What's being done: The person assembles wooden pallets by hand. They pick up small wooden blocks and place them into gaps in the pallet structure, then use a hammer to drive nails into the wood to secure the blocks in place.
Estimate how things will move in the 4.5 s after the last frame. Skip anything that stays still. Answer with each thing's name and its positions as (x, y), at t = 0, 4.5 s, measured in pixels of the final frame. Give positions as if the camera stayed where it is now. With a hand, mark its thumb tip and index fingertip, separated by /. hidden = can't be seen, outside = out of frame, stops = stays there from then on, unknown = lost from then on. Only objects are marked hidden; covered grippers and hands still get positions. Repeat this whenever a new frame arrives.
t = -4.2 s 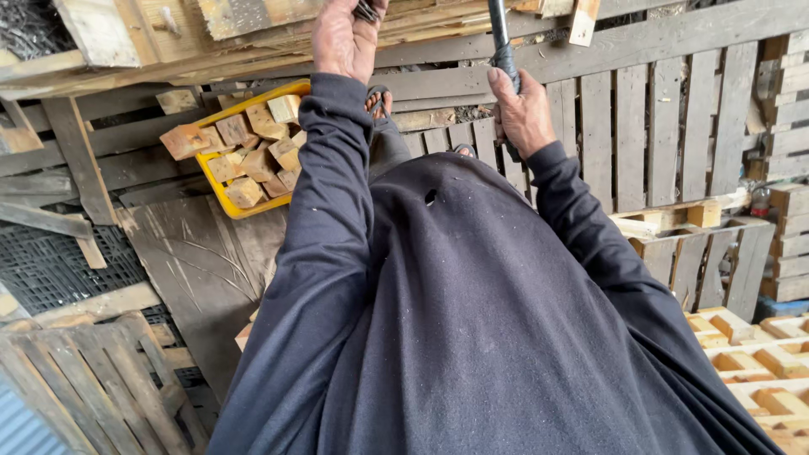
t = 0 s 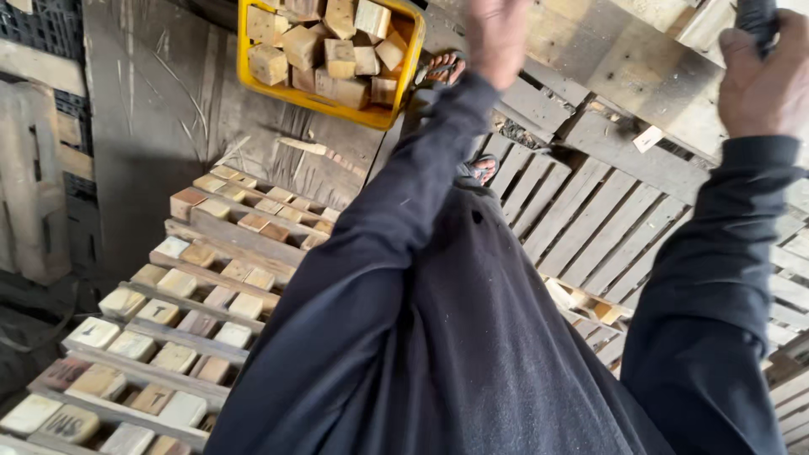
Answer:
claw hammer with black grip: (756, 15) outside
right hand: (724, 59)/(758, 32) outside

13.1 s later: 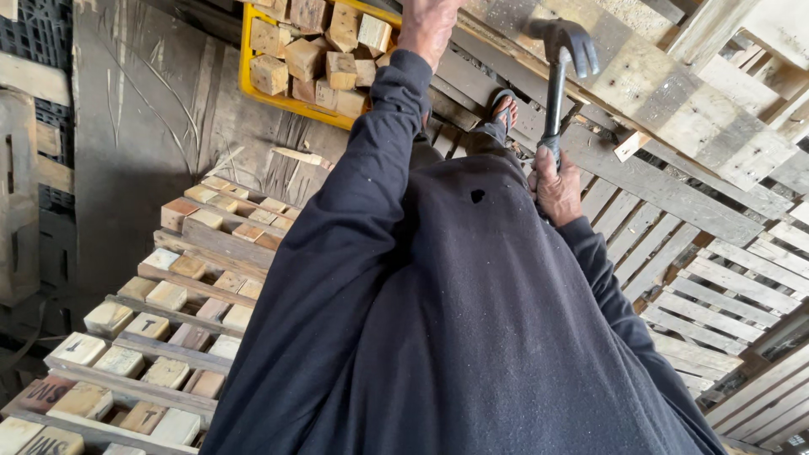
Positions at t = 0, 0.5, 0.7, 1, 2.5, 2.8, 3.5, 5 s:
claw hammer with black grip: (555, 99) (552, 91) (574, 63) (540, 50) (736, 20) (742, 17) (758, 11) outside
wooden plank with attached blocks: (638, 76) (638, 76) (638, 76) (638, 76) (638, 76) (638, 76) (638, 76) (593, 52)
right hand: (543, 147)/(538, 154) (542, 144)/(542, 150) (555, 143)/(554, 141) (545, 120)/(549, 134) (646, 52)/(634, 48) outside (648, 79)/(641, 59) (720, 49)/(710, 30)

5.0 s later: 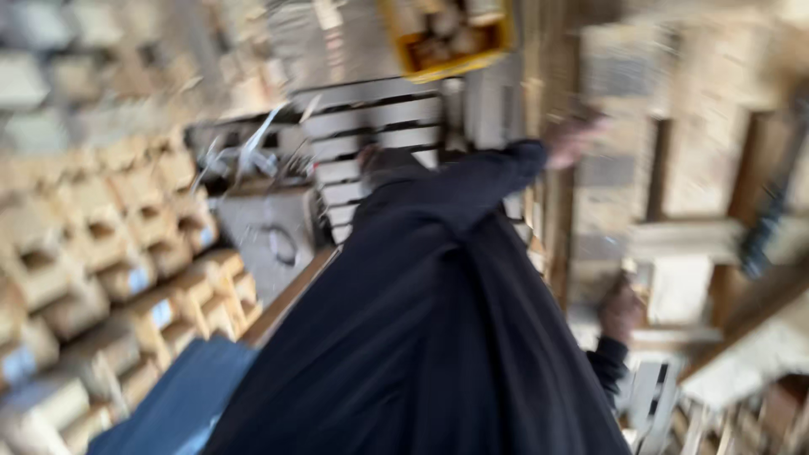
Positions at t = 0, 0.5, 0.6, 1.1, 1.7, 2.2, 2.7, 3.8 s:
wooden plank with attached blocks: (616, 164) (502, 123) (451, 124) (263, 28) (177, 37) (131, 6) (164, 26) (182, 45)
left hand: (604, 128)/(639, 125) (473, 95)/(499, 89) (412, 89)/(441, 76) (316, 132)/(348, 136) (230, 133)/(270, 150) (175, 43)/(132, 46) (188, 71)/(157, 90) (204, 78)/(160, 86)
right hand: (621, 275)/(628, 261) (560, 248)/(559, 268) (520, 219)/(523, 242) (297, 39)/(300, 74) (237, 49)/(224, 87) (219, 22)/(231, 37) (370, 63)/(379, 74) (206, 76)/(208, 71)

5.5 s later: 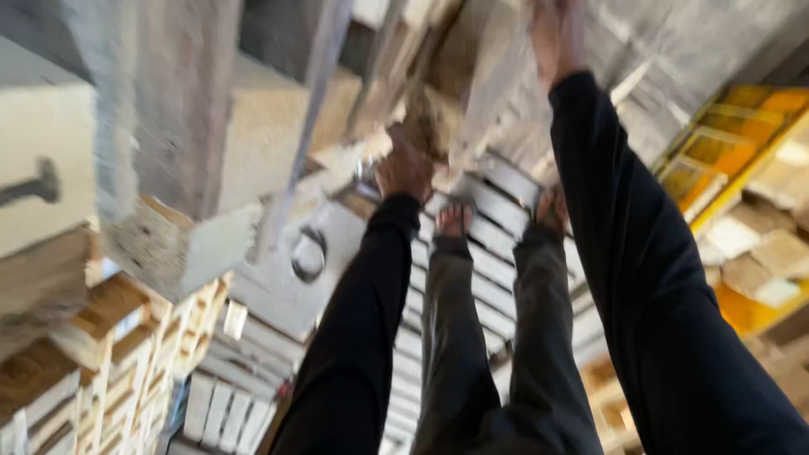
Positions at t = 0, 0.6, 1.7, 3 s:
wooden plank with attached blocks: (493, 57) (538, 112) (538, 112) hidden
left hand: (428, 147)/(390, 118) (514, 299)/(500, 291) outside unknown
right hand: (526, 1)/outside outside outside outside

